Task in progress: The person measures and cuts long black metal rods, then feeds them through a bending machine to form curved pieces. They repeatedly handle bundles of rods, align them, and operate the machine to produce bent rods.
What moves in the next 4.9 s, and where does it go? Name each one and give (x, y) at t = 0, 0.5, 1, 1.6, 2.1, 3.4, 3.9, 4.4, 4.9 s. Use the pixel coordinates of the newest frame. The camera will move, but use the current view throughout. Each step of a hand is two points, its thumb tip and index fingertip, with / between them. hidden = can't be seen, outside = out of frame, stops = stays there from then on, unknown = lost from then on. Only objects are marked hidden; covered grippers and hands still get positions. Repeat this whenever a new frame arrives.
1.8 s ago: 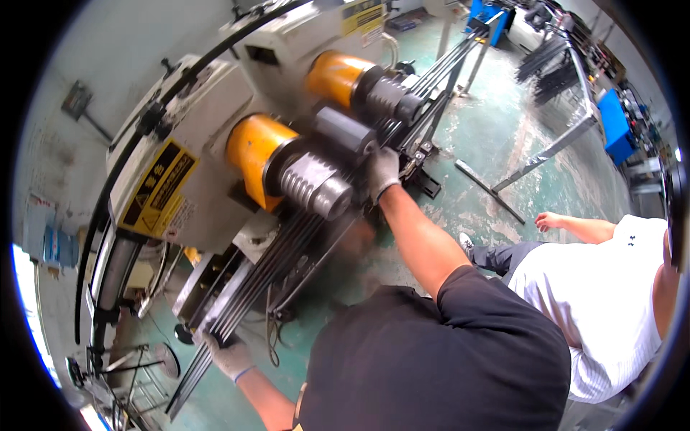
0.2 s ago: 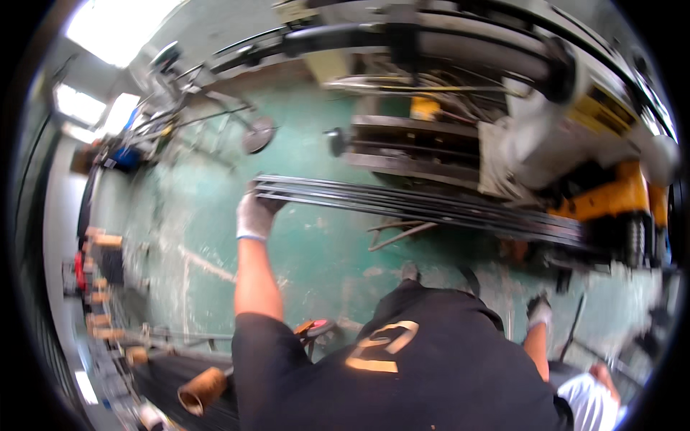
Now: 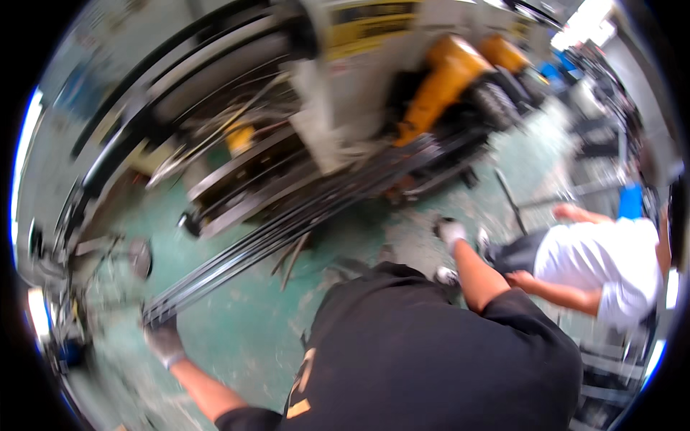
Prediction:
bundle of black metal rods: (415, 156) (467, 140) (483, 127) (483, 127) (483, 127) (513, 123) (508, 129) (496, 128) (495, 128)
left hand: (141, 319)/(146, 301) (137, 317)/(144, 300) (240, 307)/(247, 300) (326, 259)/(330, 258) (332, 282)/(331, 283) unknown
right hand: (437, 222)/(441, 228) (433, 229)/(432, 239) (435, 228)/(436, 238) (449, 221)/(450, 226) (451, 242)/(453, 245) (575, 44)/(584, 37) (587, 16)/(593, 18) (583, 30)/(585, 32) (580, 35)/(581, 36)

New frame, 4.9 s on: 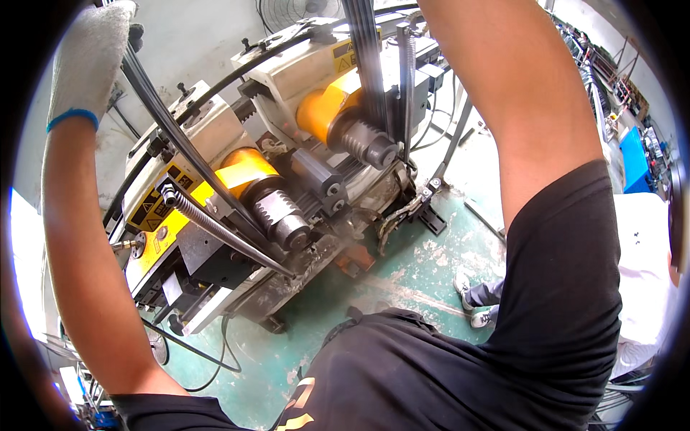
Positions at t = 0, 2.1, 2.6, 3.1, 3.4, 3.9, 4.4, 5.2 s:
bundle of black metal rods: (334, 213) (330, 207) (339, 199) (408, 305) (415, 332) (443, 366) (448, 388) (460, 426)
left hand: (129, 9)/(124, 25) (105, 64)/(102, 53) unknown
right hand: (397, 1)/(412, 1) (380, 14)/(389, 17) (406, 18)/(412, 23) (575, 174)/(562, 171) (506, 293)/(505, 289) (497, 344)/(496, 341) (506, 358)/(504, 353) (486, 399)/(481, 396)

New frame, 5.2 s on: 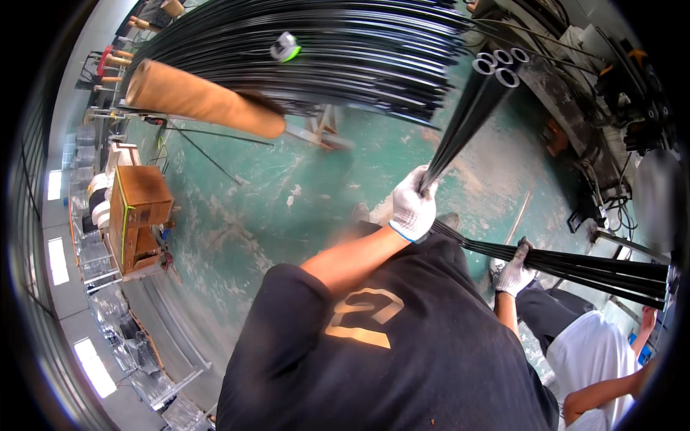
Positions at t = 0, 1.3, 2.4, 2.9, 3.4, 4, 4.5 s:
bundle of black metal rods: (444, 230) (258, 247) (254, 253) (265, 248) (251, 252) (229, 264) (232, 268)
left hand: (430, 182)/(433, 170) (218, 219)/(214, 209) (221, 236)/(221, 231) (232, 231)/(231, 226) (221, 238)/(218, 229) (204, 249)/(200, 236) (204, 247)/(199, 235)
right hand: (525, 244)/(523, 239) (306, 251)/(310, 247) (287, 264)/(289, 261) (291, 258)/(295, 254) (279, 267)/(286, 262) (257, 283)/(266, 278) (259, 287)/(264, 280)

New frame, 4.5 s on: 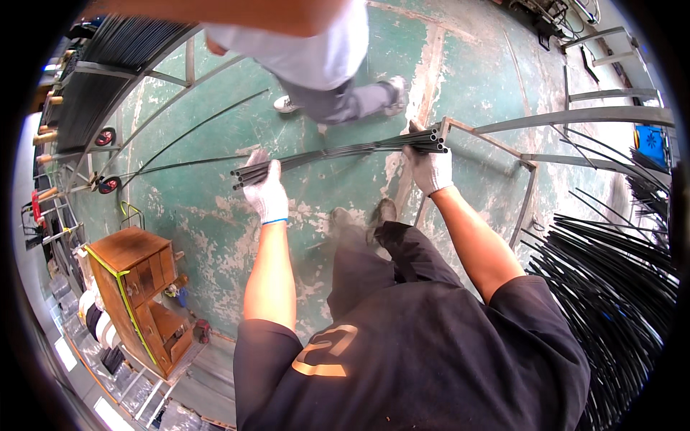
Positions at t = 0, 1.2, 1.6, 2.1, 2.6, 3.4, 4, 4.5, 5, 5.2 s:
bundle of black metal rods: (348, 150) (342, 153) (341, 148) (333, 130) (326, 152) (325, 173) (332, 179) (337, 178) (334, 171) (335, 168)
left hand: (275, 162)/(256, 152) (276, 161)/(260, 150) (275, 166)/(250, 157) (264, 180)/(249, 175) (290, 222)/(279, 223) (301, 224)/(291, 224) (303, 221)/(293, 220) (304, 219)/(295, 218) (309, 223)/(298, 225) (309, 227)/(297, 229)
right hand: (408, 146)/(412, 126) (409, 139)/(412, 126) (404, 141)/(406, 131) (377, 104)/(372, 96) (342, 101)/(338, 98) (350, 106)/(345, 101) stops

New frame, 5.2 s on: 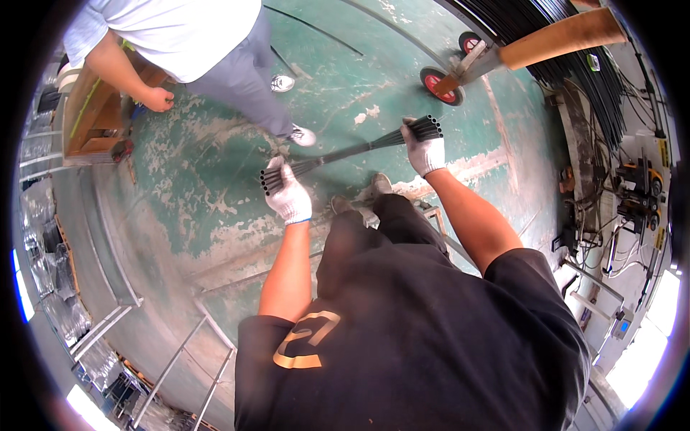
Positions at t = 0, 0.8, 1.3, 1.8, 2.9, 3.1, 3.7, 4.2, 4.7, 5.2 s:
bundle of black metal rods: (345, 153) (355, 146) (353, 145) (354, 145) (359, 140) (357, 141) (349, 145) (341, 148) (337, 151) (336, 152)
left hand: (284, 167)/(275, 159) (286, 172)/(263, 166) (288, 180)/(264, 173) (289, 179)/(264, 170) (286, 176)/(261, 170) (288, 176)/(263, 168) (291, 177)/(268, 170) (295, 176)/(271, 166) (298, 177)/(275, 166) (298, 175)/(277, 164)
right hand: (405, 128)/(406, 122) (402, 128)/(400, 122) (400, 129)/(400, 122) (401, 132)/(405, 120) (399, 141)/(412, 113) (399, 144)/(413, 113) (401, 143)/(418, 118) (412, 173)/(421, 152) (312, 204)/(278, 194) (314, 206)/(281, 191)

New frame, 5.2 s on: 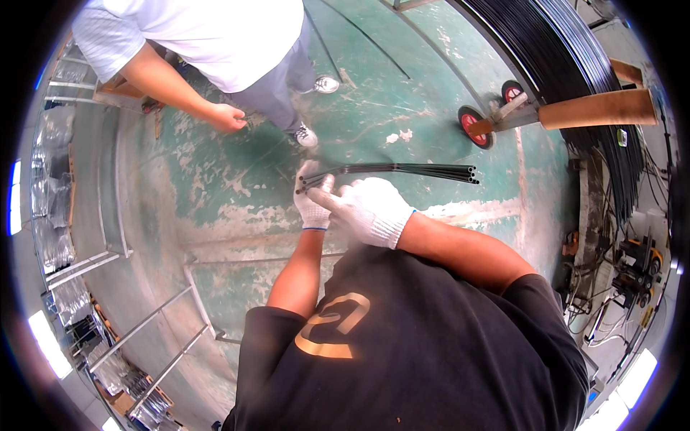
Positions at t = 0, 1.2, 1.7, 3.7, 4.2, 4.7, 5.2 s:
single bent black metal rod: hidden hidden hidden (384, 154) (385, 154) (393, 133) (370, 135)
right hand: (343, 212)/(317, 190) (461, 171)/(470, 169) (451, 170)/(460, 163) (467, 140)/(467, 134) (469, 115)/(469, 113) (461, 98)/(465, 98) (373, 141)/(379, 137)

